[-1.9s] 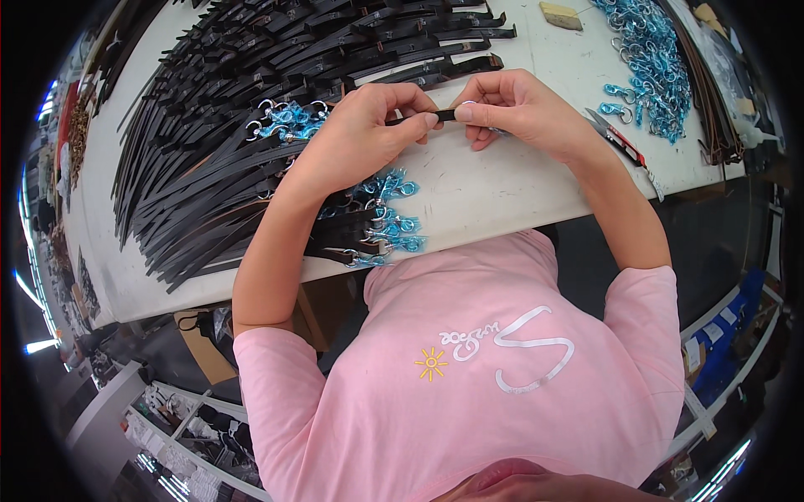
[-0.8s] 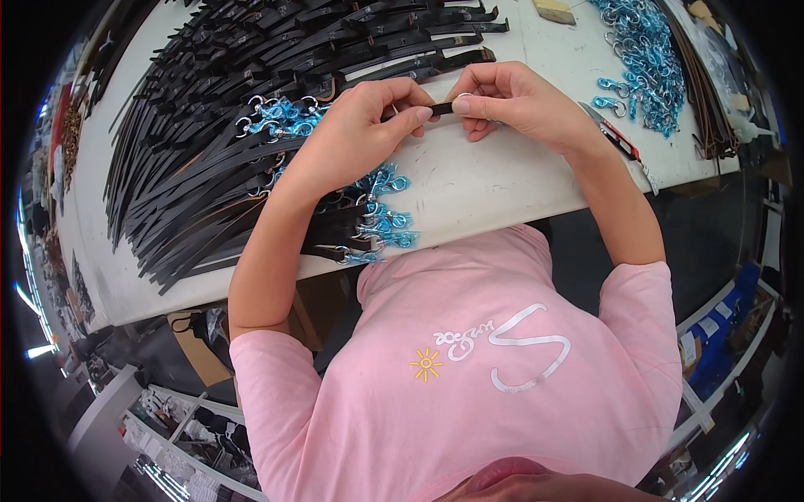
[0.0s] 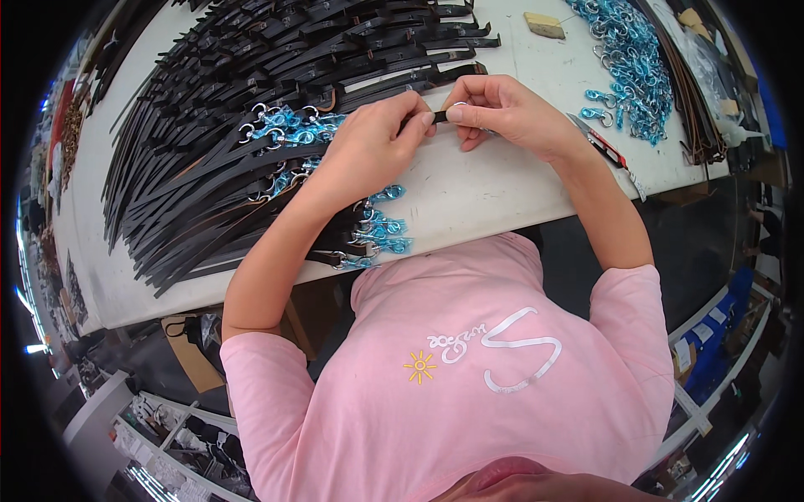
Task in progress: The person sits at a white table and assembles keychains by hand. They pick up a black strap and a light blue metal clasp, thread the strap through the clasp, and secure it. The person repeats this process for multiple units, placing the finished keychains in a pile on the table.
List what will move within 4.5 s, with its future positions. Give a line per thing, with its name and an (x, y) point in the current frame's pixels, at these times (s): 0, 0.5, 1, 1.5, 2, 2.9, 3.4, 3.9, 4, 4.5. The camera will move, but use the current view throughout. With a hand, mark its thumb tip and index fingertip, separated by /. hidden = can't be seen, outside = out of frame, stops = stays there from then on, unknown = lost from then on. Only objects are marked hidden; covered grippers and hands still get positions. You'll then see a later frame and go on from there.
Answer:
black leather strap: (437, 117) (399, 127) (402, 130) (431, 124) stops
light blue metal clasp: (460, 105) (478, 134) (481, 146) hidden hidden hidden hidden hidden hidden hidden
left hand: (430, 119)/(421, 126) (424, 138)/(419, 119) (422, 139)/(417, 124) (421, 129)/(421, 130) stops
right hand: (447, 114)/(448, 121) (441, 119)/(450, 129) (434, 128)/(446, 141) (443, 118)/(452, 141) stops

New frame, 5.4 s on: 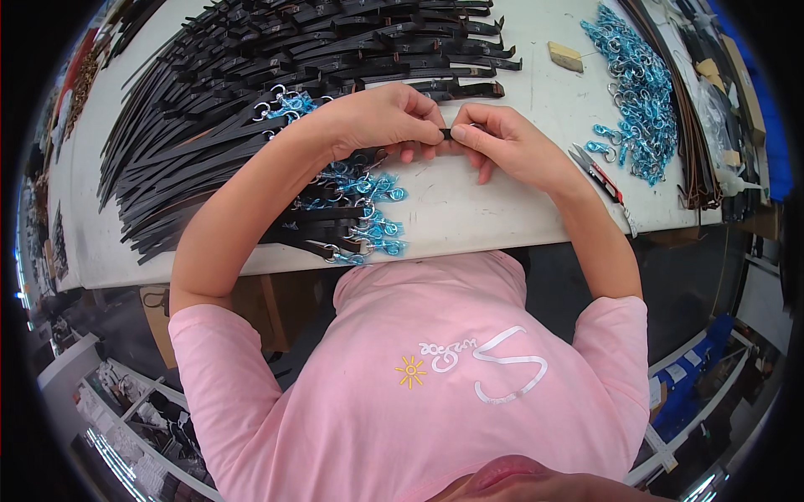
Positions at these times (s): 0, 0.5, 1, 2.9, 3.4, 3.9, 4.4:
black leather strap: (445, 133) (445, 135) (448, 132) (451, 136) (332, 114) (329, 114) (325, 104)
left hand: (440, 142)/(436, 145) (441, 139)/(435, 145) (440, 142)/(436, 146) (435, 146)/(431, 145) (428, 134)/(444, 120) (426, 133)/(437, 120) (434, 171)/(451, 164)

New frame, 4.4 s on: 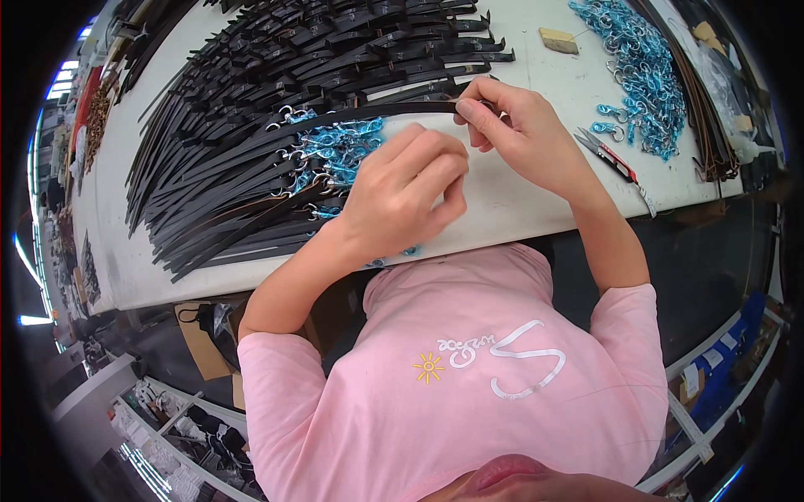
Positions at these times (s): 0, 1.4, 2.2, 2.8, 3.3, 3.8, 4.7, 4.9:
black leather strap: (320, 120) (262, 150) (129, 271) (109, 189) hidden hidden hidden hidden
light blue metal clasp: hidden (500, 127) (312, 163) hidden hidden hidden hidden hidden
left hand: (440, 170)/(453, 161) (420, 127)/(432, 98) (161, 206)/(157, 225) (170, 124)/(170, 130) outside (433, 58)/(422, 45) unknown
right hand: (462, 106)/(469, 123) (467, 93)/(458, 124) (303, 156)/(320, 155) (409, 235)/(286, 265) (713, 345)/(715, 366) (668, 135)/(662, 130) (607, 28)/(603, 20) (600, 18)/(598, 9)

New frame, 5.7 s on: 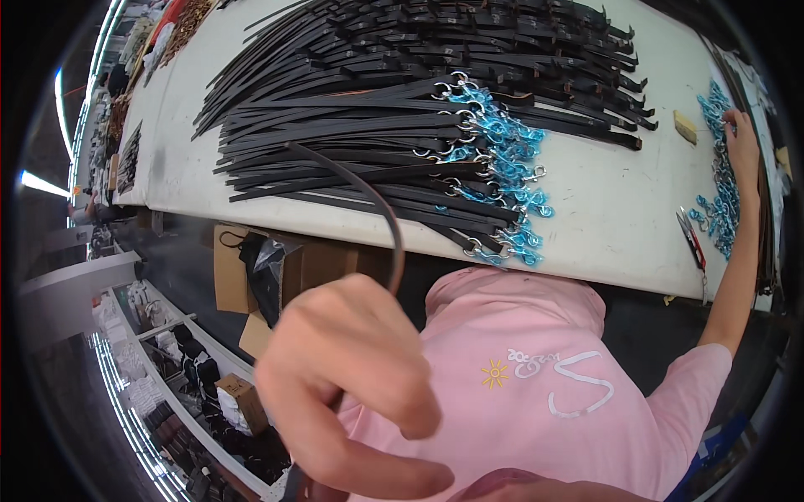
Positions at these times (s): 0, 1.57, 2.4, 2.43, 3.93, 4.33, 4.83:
black leather strap: (387, 220) (434, 117) (441, 121) (443, 121) (459, 126) (458, 121) (587, 163)
light blue metal clasp: hidden (574, 149) (575, 164) (575, 163) (594, 173) (593, 172) (601, 174)
left hand: outside/(432, 490) (561, 139)/(553, 134) (556, 168)/(580, 143) (554, 169)/(578, 143) (567, 174)/(572, 155) (574, 171)/(572, 164) (584, 170)/(574, 168)
right hand: (729, 123)/(728, 116) (587, 138)/(570, 132) (588, 157)/(588, 150) (588, 157)/(587, 152) (597, 171)/(587, 179) (596, 169)/(590, 179) (602, 164)/(595, 180)

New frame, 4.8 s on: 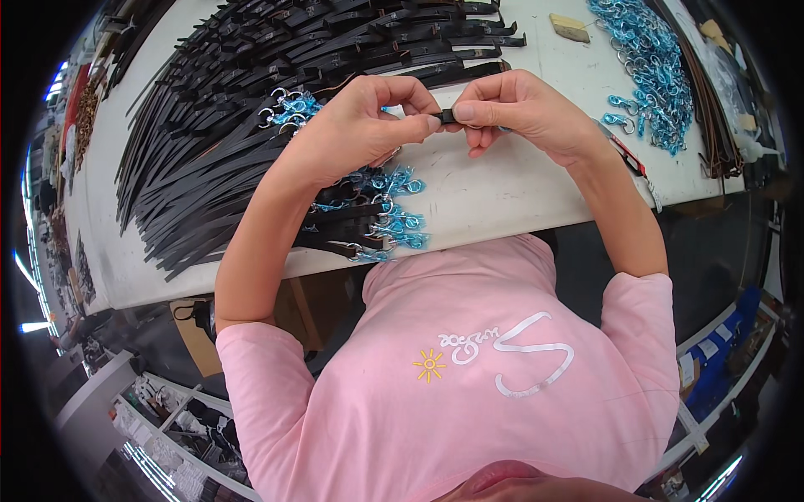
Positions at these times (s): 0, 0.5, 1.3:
light blue metal clasp: (462, 122) (498, 126) (466, 121)

